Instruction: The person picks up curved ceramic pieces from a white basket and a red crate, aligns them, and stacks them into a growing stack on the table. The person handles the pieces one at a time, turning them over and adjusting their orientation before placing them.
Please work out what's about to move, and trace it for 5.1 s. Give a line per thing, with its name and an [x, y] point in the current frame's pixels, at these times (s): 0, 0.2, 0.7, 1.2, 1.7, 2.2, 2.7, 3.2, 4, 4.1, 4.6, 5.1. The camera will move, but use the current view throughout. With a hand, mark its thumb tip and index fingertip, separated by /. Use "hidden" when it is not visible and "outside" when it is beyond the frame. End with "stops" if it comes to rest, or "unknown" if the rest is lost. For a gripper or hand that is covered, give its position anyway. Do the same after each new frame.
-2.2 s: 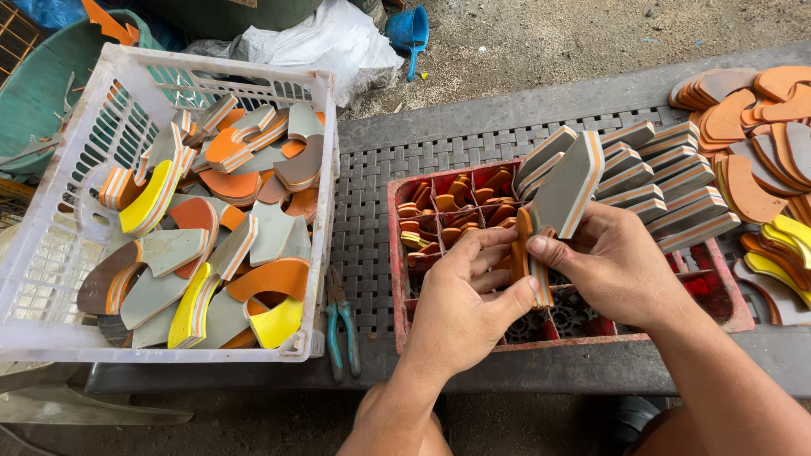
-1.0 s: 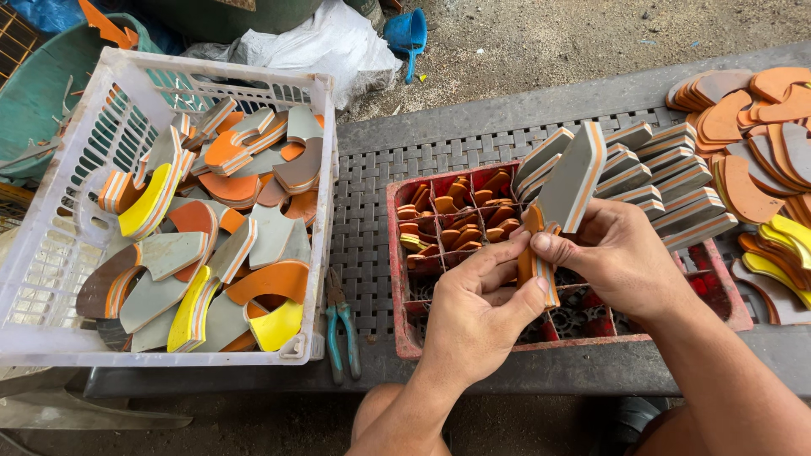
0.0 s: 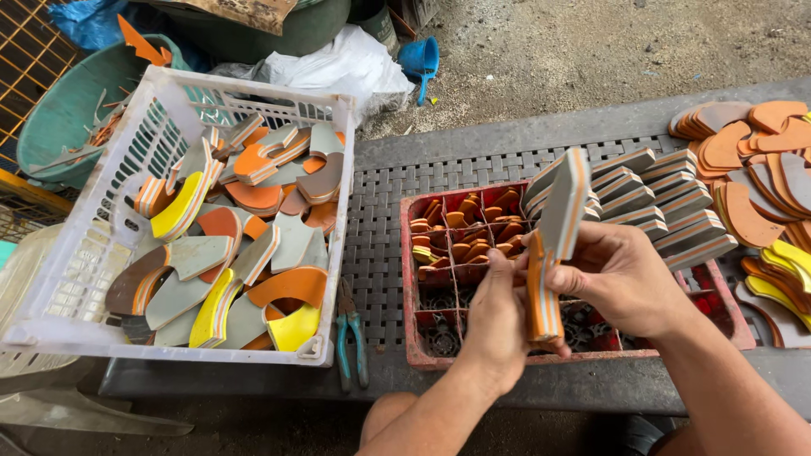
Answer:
gray layered piece with orange curved end: [553, 243] [565, 247] [588, 261] [581, 251] [590, 257] [472, 220] [472, 226] [472, 223] [471, 219] [474, 220] [477, 230] [479, 230]
left hand: [489, 252]/[549, 255] [514, 260]/[562, 281] [527, 265]/[575, 301] [509, 268]/[578, 300] [530, 265]/[562, 310] [442, 248]/[507, 248] [508, 279]/[514, 235] [510, 278]/[508, 222] [501, 270]/[508, 236] [504, 274]/[513, 239] [490, 288]/[510, 235] [474, 278]/[511, 245]
right hand: [553, 276]/[533, 252] [596, 267]/[550, 238] [681, 211]/[562, 222] [608, 224]/[581, 202] [653, 200]/[579, 203] [511, 310]/[529, 220] [539, 304]/[529, 235] [527, 297]/[520, 234] [520, 304]/[521, 239] [525, 307]/[524, 245] [510, 335]/[514, 255] [523, 315]/[513, 255]

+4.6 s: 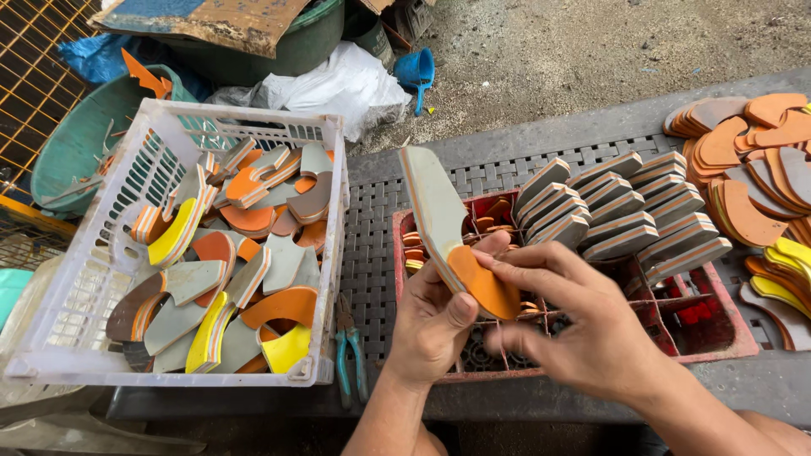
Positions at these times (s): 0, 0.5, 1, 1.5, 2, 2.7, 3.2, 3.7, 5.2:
gray layered piece with orange curved end: [451, 241] [451, 241] [504, 212] [541, 248] [534, 259] [532, 255] [524, 270] [574, 307] [532, 281]
left hand: [463, 300]/[486, 243] [444, 291]/[484, 255] [472, 267]/[503, 252] [529, 295]/[541, 285] [537, 293]/[548, 290] [533, 299]/[535, 294] [458, 256]/[524, 254] [547, 289]/[576, 329] [471, 267]/[561, 300]
right hand: [490, 346]/[489, 265] [502, 325]/[490, 263] [553, 299]/[528, 235] [527, 277]/[511, 252] [517, 274]/[511, 254] [521, 271]/[511, 254] [534, 307]/[502, 264] [639, 234]/[551, 283] [566, 220]/[540, 213]

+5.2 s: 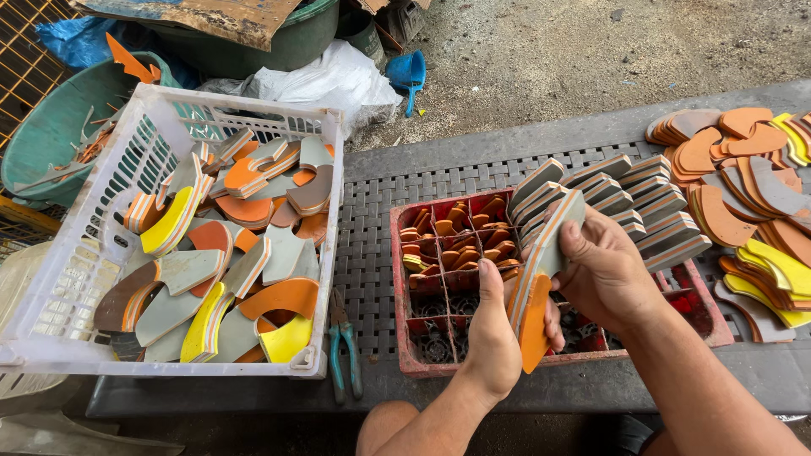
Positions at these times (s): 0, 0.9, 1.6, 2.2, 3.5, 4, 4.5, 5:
gray layered piece with orange curved end: [542, 272] [588, 281] [548, 289] [544, 306] [213, 193] stops
left hand: [477, 263]/[561, 296] [550, 278]/[570, 334] [502, 258]/[540, 315] [479, 256]/[564, 309] [126, 194]/[98, 194] [518, 295]/[497, 295] stops
right hand: [568, 220]/[542, 213] [663, 190]/[583, 235] [578, 258]/[571, 255] [553, 226]/[572, 251] [649, 229]/[653, 231] [638, 226]/[639, 205] [694, 263]/[682, 232] [686, 265]/[689, 241]

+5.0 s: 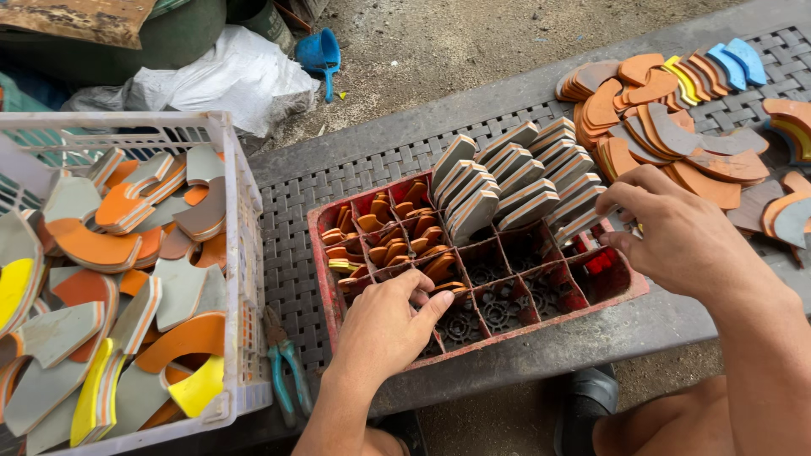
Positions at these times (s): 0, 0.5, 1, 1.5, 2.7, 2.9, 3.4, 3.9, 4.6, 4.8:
gray layered curved piece: [583, 224] [585, 218] [611, 231] [513, 258] [426, 259] [420, 259] [499, 244] [495, 236] [509, 224] [501, 224]
thin brown curved piece: hidden hidden hidden hidden [425, 268] [413, 289] [370, 276] [410, 298] [455, 281] [455, 273]
left hand: [446, 297]/[429, 298] [423, 298]/[420, 294] [427, 327]/[417, 308] [467, 306]/[422, 240] [392, 288]/[417, 292] [401, 281]/[423, 282] [400, 287]/[384, 277] [432, 310]/[402, 251] [451, 298]/[432, 253] [462, 297]/[447, 253]
right hand: [602, 236]/[602, 210] [614, 215]/[598, 200] [631, 218]/[631, 208] [556, 237]/[576, 225] [455, 244]/[449, 236] [437, 280]/[425, 239] [462, 268]/[443, 245] [465, 271]/[452, 238] [478, 262]/[466, 239] [475, 256]/[467, 239]

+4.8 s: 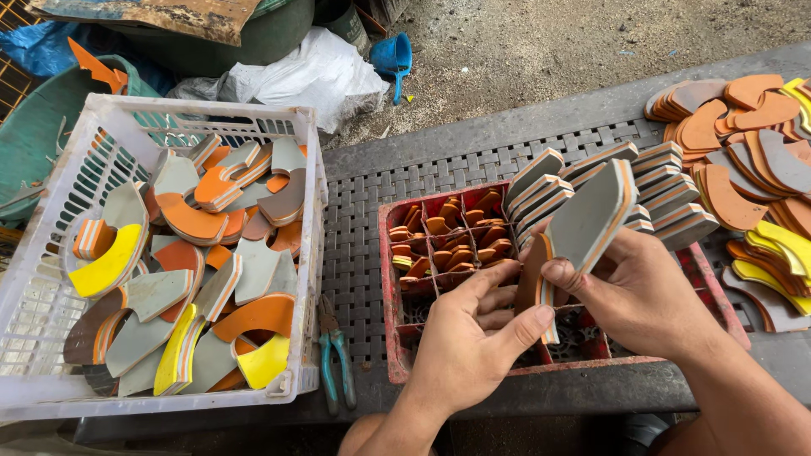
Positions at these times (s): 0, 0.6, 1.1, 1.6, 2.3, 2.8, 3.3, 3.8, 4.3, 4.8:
gray layered curved piece: [577, 238] [553, 240] [550, 241] [572, 244] [585, 256] [600, 231] [571, 202] [468, 184] [543, 220] [515, 233]
thin brown curved piece: [532, 281] [521, 271] [519, 272] [524, 275] [524, 278] [542, 290] [527, 263] [451, 243] [539, 257] [537, 263]
left hand: [543, 306]/[521, 260] [530, 300]/[520, 268] [532, 302]/[522, 271] [533, 308]/[512, 262] [536, 310]/[516, 263] [538, 314]/[538, 304] [522, 300]/[513, 290] [455, 274]/[445, 266] [528, 312]/[508, 281] [541, 337]/[522, 278]
right hand: [551, 267]/[542, 249] [527, 269]/[527, 254] [522, 267]/[527, 258] [541, 267]/[536, 242] [533, 283]/[529, 264] [569, 281]/[535, 227] [561, 258]/[535, 249] [603, 264]/[599, 237] [529, 294]/[527, 266] [535, 301]/[516, 278]

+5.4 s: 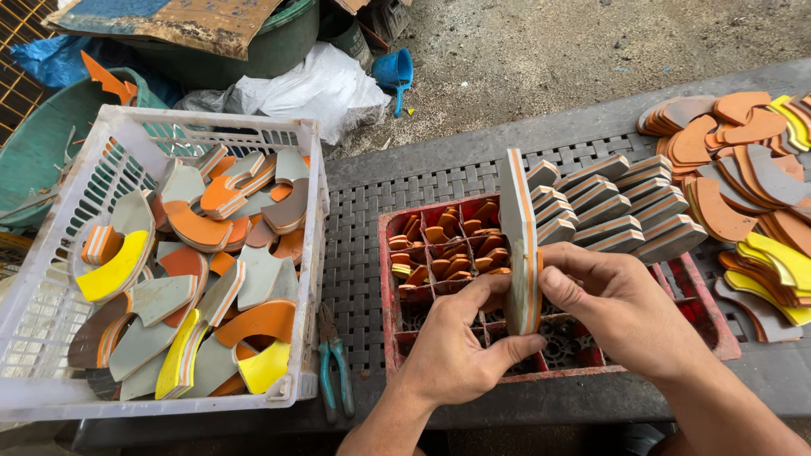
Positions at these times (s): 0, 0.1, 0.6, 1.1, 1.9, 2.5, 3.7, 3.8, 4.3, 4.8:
gray layered curved piece: [520, 241] [524, 240] [528, 238] [527, 241] [519, 226] [511, 218] [580, 291] [578, 287] [568, 293] [536, 272]
thin brown curved piece: [537, 279] [541, 277] [541, 279] [531, 285] [509, 285] [496, 283] [556, 344] [556, 345] [553, 351] [501, 321]
left hand: [545, 346]/[526, 281] [547, 348]/[530, 283] [545, 344]/[533, 279] [541, 350]/[534, 282] [492, 325]/[530, 287] [473, 319]/[521, 288] [535, 289]/[580, 344] [529, 294]/[572, 339] [538, 297]/[569, 332] [473, 266]/[537, 301]
right hand: [544, 276]/[520, 273] [542, 275]/[520, 270] [540, 280]/[516, 272] [531, 283]/[506, 267] [540, 257]/[511, 280] [512, 341]/[507, 258] [636, 219]/[560, 275] [647, 232]/[554, 273] [632, 251]/[542, 283] [592, 254]/[514, 239]

